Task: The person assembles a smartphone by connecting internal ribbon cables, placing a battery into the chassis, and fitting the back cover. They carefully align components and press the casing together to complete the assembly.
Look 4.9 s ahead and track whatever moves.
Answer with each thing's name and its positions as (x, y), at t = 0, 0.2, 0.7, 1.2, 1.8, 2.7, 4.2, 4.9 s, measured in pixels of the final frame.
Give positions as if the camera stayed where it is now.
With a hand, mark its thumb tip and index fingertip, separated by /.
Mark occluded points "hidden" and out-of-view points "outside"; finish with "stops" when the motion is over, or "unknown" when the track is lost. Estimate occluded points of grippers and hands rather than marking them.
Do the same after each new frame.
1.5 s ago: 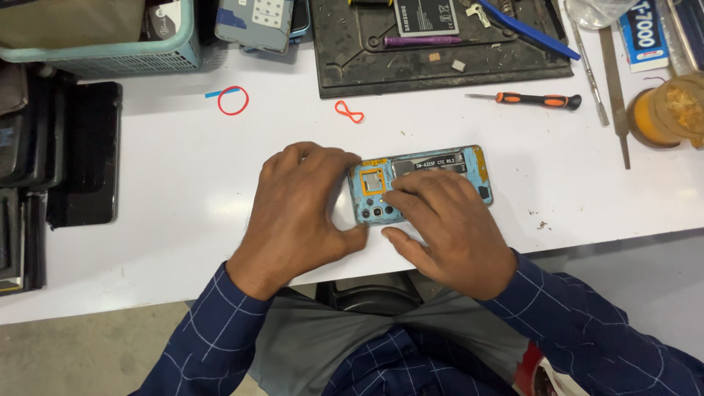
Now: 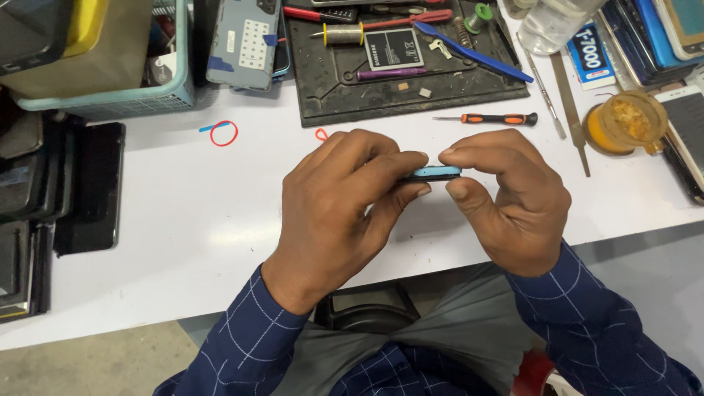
light blue smartphone without back cover: (418, 174) (421, 170) (427, 164) (422, 160) (387, 173) (384, 190) (420, 188) (425, 192)
left hand: (422, 187)/(417, 159) (422, 183)/(418, 156) (419, 171)/(411, 158) (395, 170)/(385, 157) (354, 186)/(343, 161) (364, 193)/(361, 186) (382, 193)/(380, 184) (371, 195)/(374, 183)
right hand: (447, 186)/(452, 158) (452, 181)/(455, 152) (443, 171)/(453, 150) (450, 161)/(456, 145) (420, 175)/(425, 157) (403, 200)/(402, 180) (459, 193)/(462, 174) (486, 195)/(491, 173)

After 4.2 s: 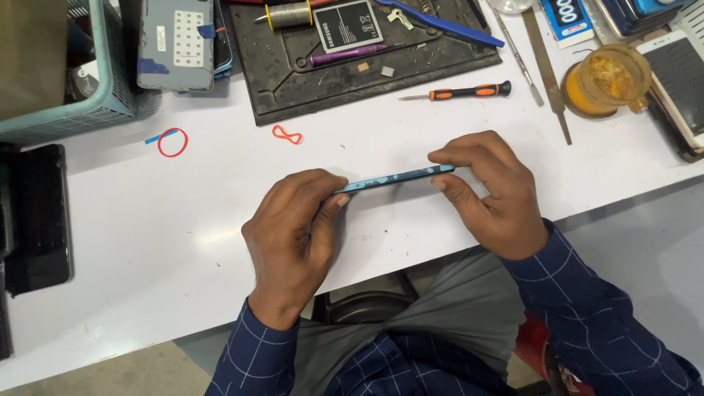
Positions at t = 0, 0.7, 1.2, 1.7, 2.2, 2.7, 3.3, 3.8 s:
light blue smartphone without back cover: (387, 180) (390, 187) (411, 201) (384, 210) (372, 208) (330, 190) (317, 186) (308, 183)
left hand: (345, 192)/(341, 182) (334, 196)/(336, 181) (397, 215)/(395, 177) (354, 230)/(359, 211) (332, 228)/(337, 205) (273, 197)/(269, 174) (236, 197)/(239, 178) (215, 194)/(224, 179)
right hand: (430, 181)/(432, 159) (454, 185)/(459, 159) (415, 216)/(428, 184) (401, 228)/(415, 203) (401, 217)/(407, 189) (381, 199)/(384, 173) (393, 200)/(394, 186) (396, 193)/(398, 173)

